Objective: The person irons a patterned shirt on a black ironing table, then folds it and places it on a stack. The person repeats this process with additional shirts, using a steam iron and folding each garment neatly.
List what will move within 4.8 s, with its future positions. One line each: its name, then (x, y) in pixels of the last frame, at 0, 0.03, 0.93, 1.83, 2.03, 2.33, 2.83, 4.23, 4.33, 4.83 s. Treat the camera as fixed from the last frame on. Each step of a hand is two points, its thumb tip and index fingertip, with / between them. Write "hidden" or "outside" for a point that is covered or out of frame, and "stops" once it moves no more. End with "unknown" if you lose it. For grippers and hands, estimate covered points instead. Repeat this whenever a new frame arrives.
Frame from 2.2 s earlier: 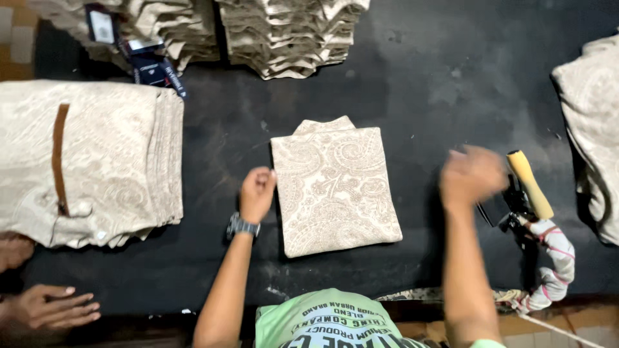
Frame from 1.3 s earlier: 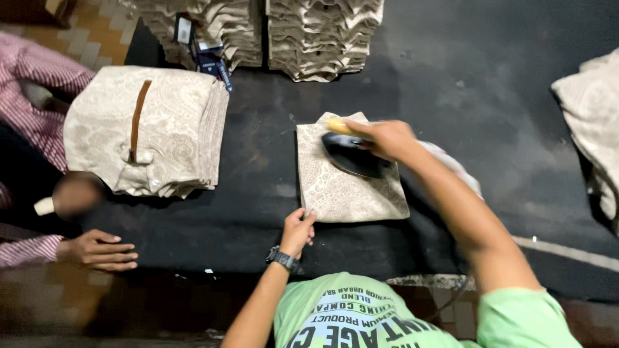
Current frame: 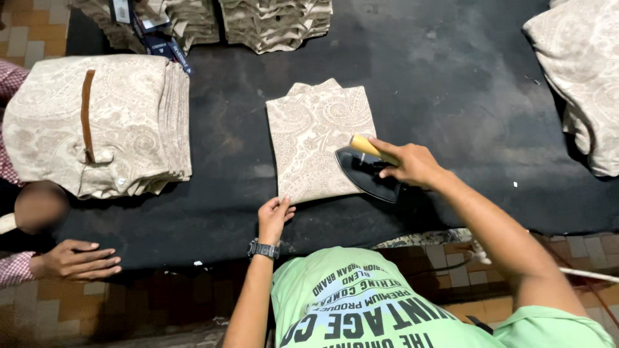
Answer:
black steam iron with wooden handle: (368, 170) (368, 170) (381, 94) (417, 100) stops
beige paisley zip-neck shirt: (321, 144) (321, 144) (321, 144) (315, 88) (309, 114) (309, 140) (310, 145) stops
left hand: (287, 197)/(291, 202) (288, 197)/(290, 203) (251, 170)/(242, 165) (249, 111)/(248, 101) (247, 160)/(249, 148) (266, 191)/(263, 185) (278, 181)/(274, 180) (259, 103)/(259, 116) (261, 105)/(262, 115) (253, 98)/(253, 103)
right hand: (379, 177)/(367, 137) (376, 175)/(366, 135) (389, 115)/(392, 77) (372, 89)/(371, 82) (374, 137)/(375, 126) (368, 169)/(368, 164) (359, 156)/(365, 154) (344, 82)/(350, 99) (344, 82)/(350, 95) (354, 80)/(358, 90)

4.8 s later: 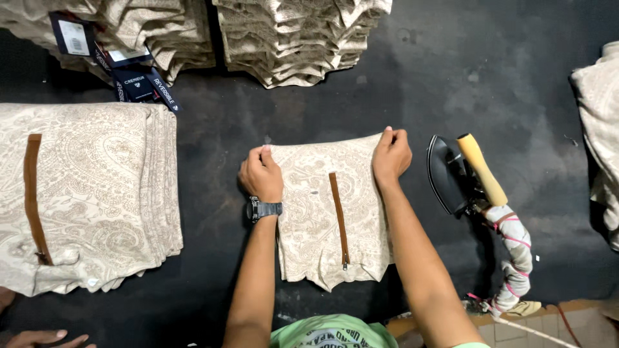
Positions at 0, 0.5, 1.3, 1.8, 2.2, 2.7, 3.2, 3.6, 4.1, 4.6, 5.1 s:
black steam iron with wooden handle: (462, 175) (462, 175) (462, 175) (453, 161) (423, 169) (304, 163) (317, 273) (352, 168) (367, 141) (315, 164) (331, 168)
left hand: (268, 146)/(266, 149) (283, 155)/(268, 140) (318, 212)/(307, 196) (312, 203)/(307, 200) (279, 304)/(270, 300) (291, 256)/(291, 256) (253, 251)/(252, 248) (302, 255)/(284, 226) (298, 259)/(284, 229) (271, 236)/(264, 221) (274, 147)/(278, 134)
right hand: (386, 128)/(387, 137) (348, 149)/(362, 125) (355, 239)/(356, 205) (467, 173)/(487, 151) (436, 171)/(449, 163) (311, 174)/(326, 150) (340, 286)/(334, 257) (353, 179)/(356, 125) (376, 130)/(390, 120) (320, 160)/(327, 136) (333, 160)/(349, 146)

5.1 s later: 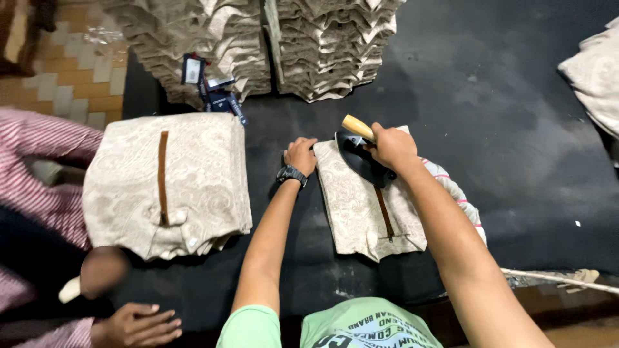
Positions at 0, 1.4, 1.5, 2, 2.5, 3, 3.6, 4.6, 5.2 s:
black steam iron with wooden handle: (364, 152) (429, 231) (443, 209) (491, 183) stops
beige paisley zip-neck shirt: (371, 196) (371, 196) (371, 196) (369, 189) (374, 205) (197, 186) (159, 180) (149, 166) (149, 166)
beige paisley long-sleeve shirt: (596, 82) (596, 82) (596, 82) (596, 82) (596, 82) (596, 82) (596, 82) (596, 82) outside
left hand: (313, 153)/(315, 142) (298, 226)/(288, 222) (296, 224)/(288, 221) (338, 214)/(319, 206) (333, 210)/(332, 204) (105, 216)/(113, 192) (80, 197)/(78, 190) (394, 227)/(379, 209) (384, 218)/(369, 214)
right hand: (364, 148)/(376, 136) (442, 245)/(451, 222) (452, 221)/(465, 198) (410, 208)/(421, 198) (416, 197)/(411, 196) (290, 200)/(289, 184) (212, 211)/(224, 183) (443, 232)/(445, 234) outside

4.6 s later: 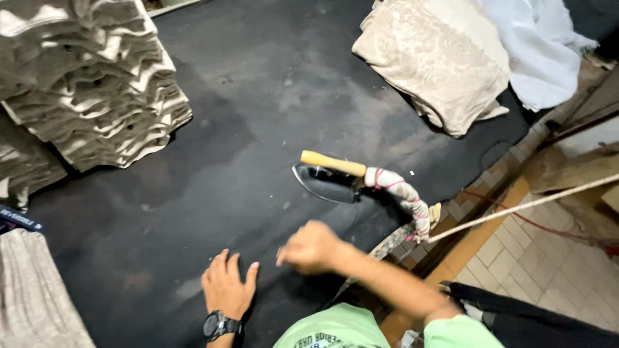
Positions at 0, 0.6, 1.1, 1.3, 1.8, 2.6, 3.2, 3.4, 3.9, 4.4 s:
black steam iron with wooden handle: (331, 177) (331, 177) (331, 177) (331, 177) (327, 164) (322, 144) (324, 126) stops
beige paisley long-sleeve shirt: (433, 60) (425, 49) (430, 79) (406, 124) (206, 249) (194, 210) (203, 194) (194, 202) (244, 261) (243, 238)
left hand: (255, 264)/(235, 254) (247, 258)/(231, 262) (243, 247)/(226, 251) (274, 233)/(266, 230) (196, 264)/(211, 252) (104, 233)/(55, 225) (104, 232)/(88, 237) (117, 227)/(119, 226) outside (203, 342)/outside
right hand: (283, 258)/(284, 260) (419, 94)/(429, 84) (414, 66)/(415, 64) (403, 87)/(402, 81) (360, 226)/(369, 223) (343, 144)/(338, 132) (269, 214)/(267, 202) (264, 277)/(266, 271) (370, 221)/(344, 229) (343, 243)/(347, 233)

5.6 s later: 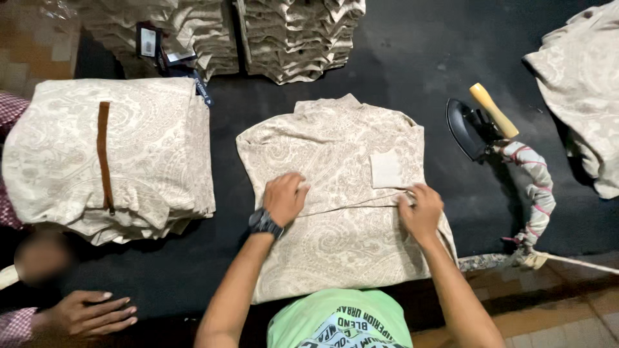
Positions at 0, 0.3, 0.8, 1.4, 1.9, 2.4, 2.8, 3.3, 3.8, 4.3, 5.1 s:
beige paisley long-sleeve shirt: (340, 198) (340, 198) (340, 195) (343, 202) (344, 197) (342, 204) (346, 198) (365, 199) (351, 202) stops
left hand: (307, 186)/(302, 179) (304, 131)/(289, 119) (294, 105)/(291, 106) (290, 223)/(268, 210) (272, 269)/(267, 272) (265, 289)/(248, 281) (388, 203)/(373, 192) (240, 197)/(231, 202) (326, 204)/(311, 198) (255, 187)/(255, 186) (276, 188)/(255, 179)
right hand: (402, 197)/(409, 190) (366, 129)/(374, 116) (354, 99)/(358, 97) (449, 237)/(458, 229) (460, 232)/(462, 235) (463, 244)/(469, 247) (428, 161)/(427, 153) (413, 144)/(413, 137) (418, 140)/(416, 134) (425, 132)/(419, 127) (445, 218)/(430, 202)

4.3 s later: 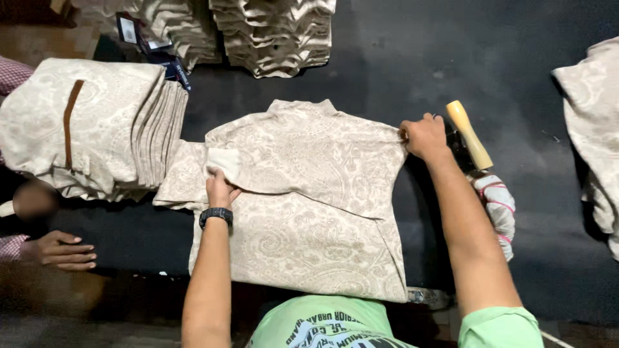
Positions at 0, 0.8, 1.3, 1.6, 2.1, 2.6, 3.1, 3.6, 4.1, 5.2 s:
beige paisley long-sleeve shirt: (305, 198) (305, 198) (301, 201) (287, 202) (289, 201) (279, 203) (201, 216) (293, 206) (299, 197) (297, 196)
left hand: (222, 169)/(228, 169) (238, 174)/(225, 163) (228, 180)/(218, 170) (219, 177)/(209, 170) (254, 199)/(254, 191) (201, 194)/(198, 187) (68, 123)/(70, 122) (235, 165)/(238, 155) (207, 145)/(217, 137) (205, 141)/(212, 141)
right hand: (408, 142)/(403, 135) (398, 241)/(386, 220) (366, 226)/(372, 208) (361, 230)/(375, 213) (328, 236)/(332, 223) (335, 236)/(340, 225) (332, 238)/(337, 227) (310, 214)/(299, 207) (347, 216)/(351, 211) (385, 212)/(392, 206)

